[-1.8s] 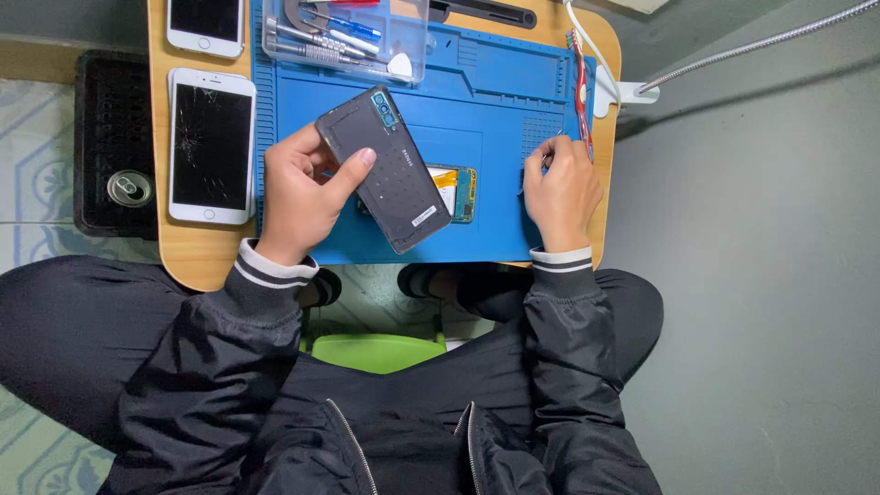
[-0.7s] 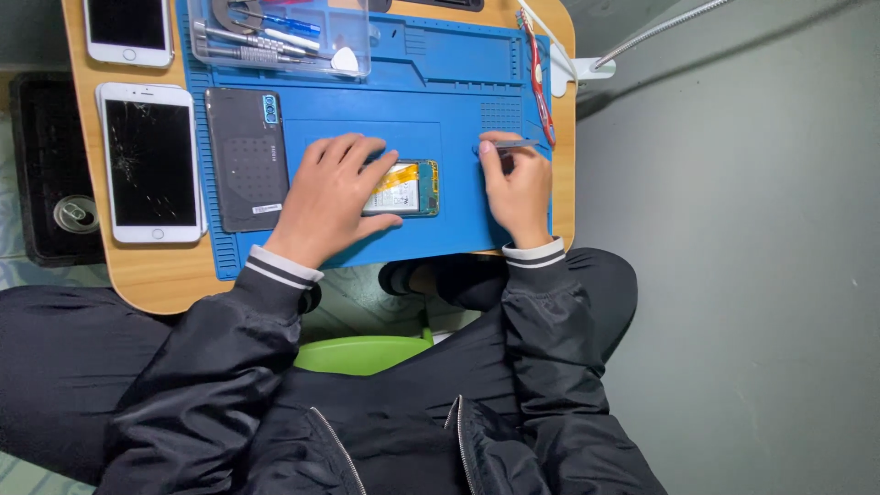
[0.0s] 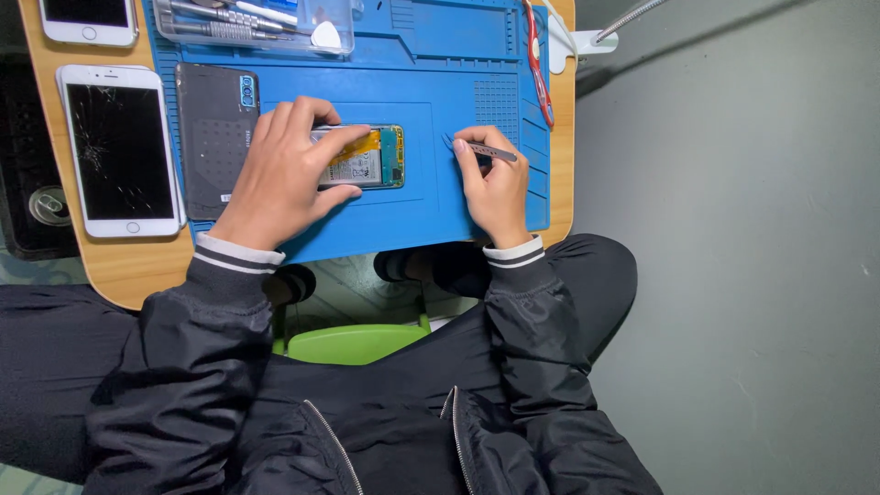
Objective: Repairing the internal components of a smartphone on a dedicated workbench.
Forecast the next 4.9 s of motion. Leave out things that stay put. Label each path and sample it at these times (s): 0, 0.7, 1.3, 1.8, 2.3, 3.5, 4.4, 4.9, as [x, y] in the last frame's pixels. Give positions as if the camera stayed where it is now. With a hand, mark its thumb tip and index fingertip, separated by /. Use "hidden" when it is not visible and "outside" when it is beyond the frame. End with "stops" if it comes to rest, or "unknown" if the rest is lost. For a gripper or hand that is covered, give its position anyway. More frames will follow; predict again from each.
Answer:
curved metal tweezers: [483, 148] [456, 166] [477, 158] [466, 165] [463, 163] [441, 198] [430, 203] [430, 203]
left hand: [351, 192]/[355, 134] [357, 190]/[369, 147] [356, 188]/[380, 146] [347, 176]/[385, 149] [356, 192]/[334, 112] [389, 188]/[387, 152] stops
right hand: [462, 139]/[457, 139] [429, 156]/[424, 153] [455, 148]/[454, 141] [439, 155]/[440, 148] [437, 155]/[438, 147] [415, 180]/[411, 177] stops

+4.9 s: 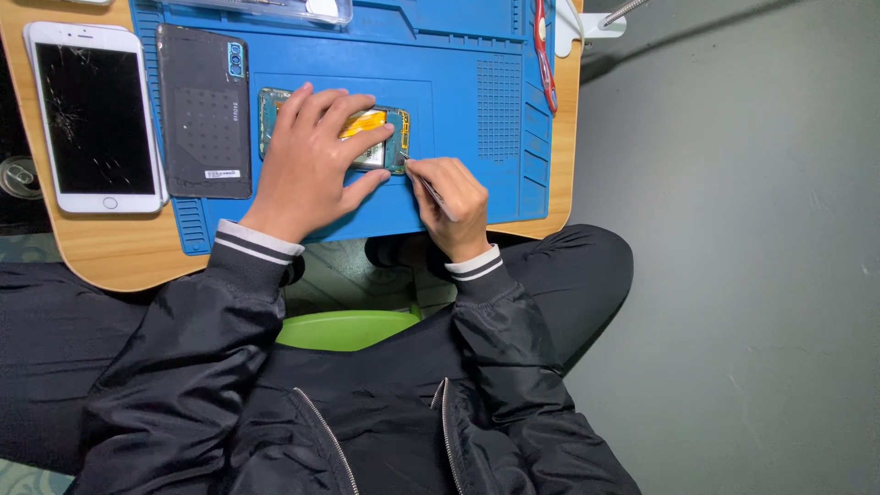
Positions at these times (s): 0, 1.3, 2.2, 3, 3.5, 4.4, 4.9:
curved metal tweezers: [429, 190] [431, 178] [432, 173] [438, 174] [435, 176] [453, 164] [438, 173]
right hand: [411, 171]/[407, 167] [414, 170]/[411, 165] [412, 167]/[408, 164] [411, 165]/[408, 162] [410, 165]/[406, 163] [440, 160]/[438, 145] [418, 164]/[413, 162]

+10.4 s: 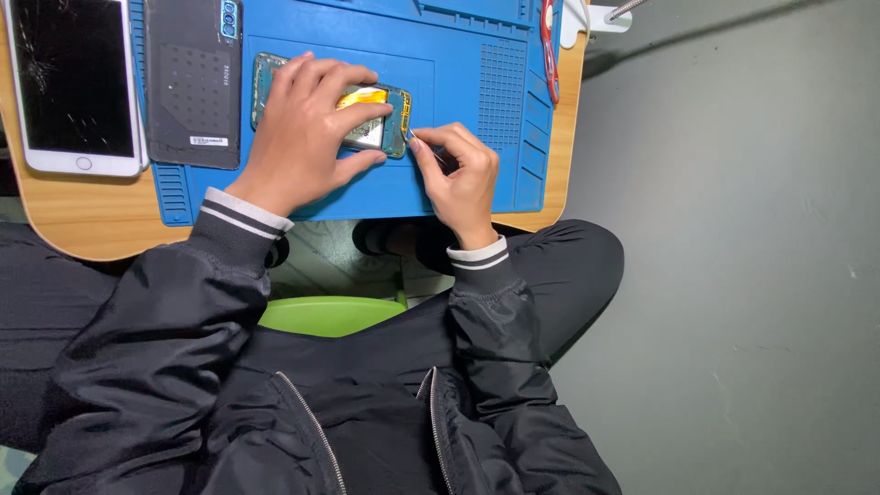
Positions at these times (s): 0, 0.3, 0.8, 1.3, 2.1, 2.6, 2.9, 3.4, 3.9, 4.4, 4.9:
curved metal tweezers: [436, 153] [434, 151] [436, 149] [436, 149] [441, 149] [437, 177] [433, 179] [469, 130] [468, 130] [444, 154] [434, 157]
left hand: [382, 157]/[386, 109] [381, 157]/[386, 109] [382, 157]/[387, 109] [382, 157]/[387, 109] [389, 159]/[385, 115] [395, 155]/[395, 155] [387, 155]/[386, 165] [414, 263]/[403, 263] [420, 286]/[408, 270] [370, 157]/[371, 102] [369, 151]/[369, 98]
right hand: [414, 138]/[411, 136] [414, 138]/[410, 139] [413, 137]/[409, 139] [412, 135]/[408, 137] [418, 140]/[417, 134] [406, 163]/[407, 162] [400, 172]/[406, 171] [476, 132]/[470, 133] [476, 134]/[461, 121] [423, 143]/[419, 139] [416, 144]/[410, 143]

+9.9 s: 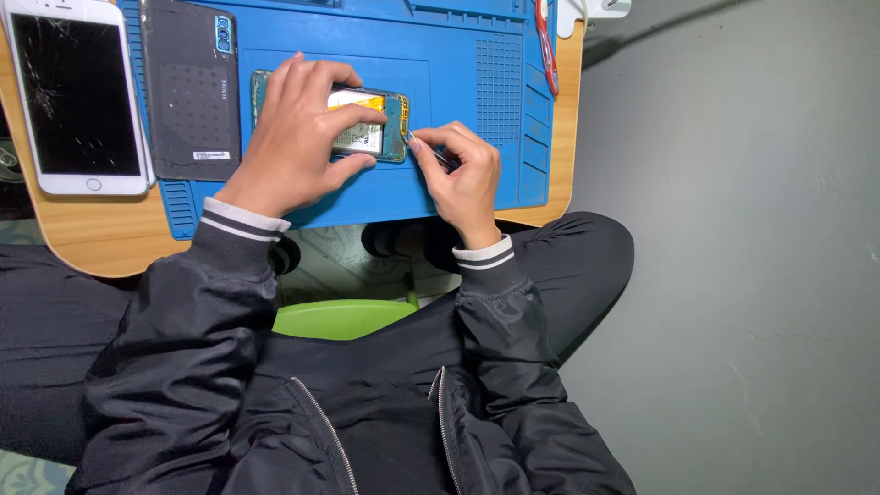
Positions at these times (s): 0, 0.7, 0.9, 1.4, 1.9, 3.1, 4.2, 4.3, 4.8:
curved metal tweezers: [436, 153] [449, 143] [457, 137] [466, 146] [480, 139] [448, 150] stops
right hand: [414, 137]/[412, 141] [433, 131]/[429, 122] [474, 128]/[474, 110] [457, 136]/[479, 109] [456, 133]/[449, 132] [423, 140]/[414, 138] stops

